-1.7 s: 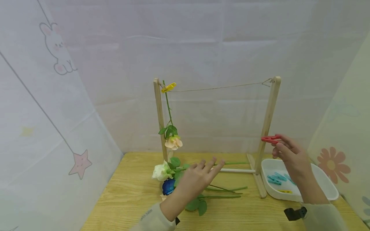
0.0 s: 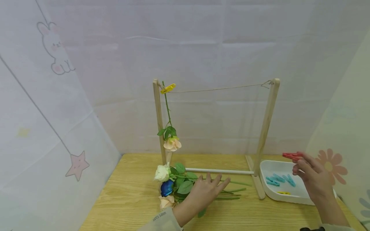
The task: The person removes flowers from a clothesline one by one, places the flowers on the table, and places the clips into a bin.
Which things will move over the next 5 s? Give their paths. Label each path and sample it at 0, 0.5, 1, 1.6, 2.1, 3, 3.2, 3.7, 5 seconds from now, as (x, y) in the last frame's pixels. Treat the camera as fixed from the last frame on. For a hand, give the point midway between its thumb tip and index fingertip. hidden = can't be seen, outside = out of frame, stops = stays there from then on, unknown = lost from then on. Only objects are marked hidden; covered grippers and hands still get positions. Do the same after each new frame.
red clothespin: (291, 157) (300, 161) (309, 166) (316, 171) (306, 197) (306, 197) (306, 197) (306, 197) hidden
left hand: (218, 184) (218, 187) (219, 188) (218, 186) (214, 184) (196, 168) (193, 164) (185, 153) (164, 119)
right hand: (293, 157) (301, 163) (310, 167) (317, 171) (319, 171) (300, 157) (292, 153) (278, 145) (243, 123)

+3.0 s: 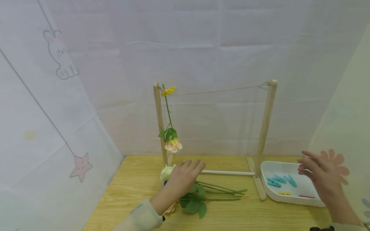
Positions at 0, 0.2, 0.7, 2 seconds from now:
left hand: (196, 169) (193, 165) (186, 154) (165, 120)
right hand: (299, 157) (292, 153) (277, 145) (241, 124)

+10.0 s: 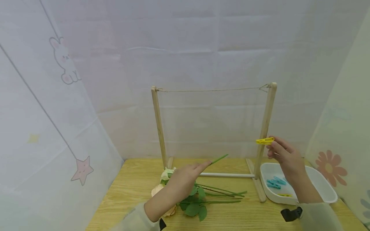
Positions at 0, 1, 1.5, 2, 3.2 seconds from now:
peach rose: (160, 192) (162, 199) (162, 202) (164, 210) (174, 222)
yellow clothespin: (265, 141) (279, 152) (281, 154) (286, 156) (288, 186)
left hand: (198, 169) (203, 194) (201, 200) (207, 206) (189, 189)
right hand: (265, 141) (281, 152) (282, 154) (288, 157) (302, 164)

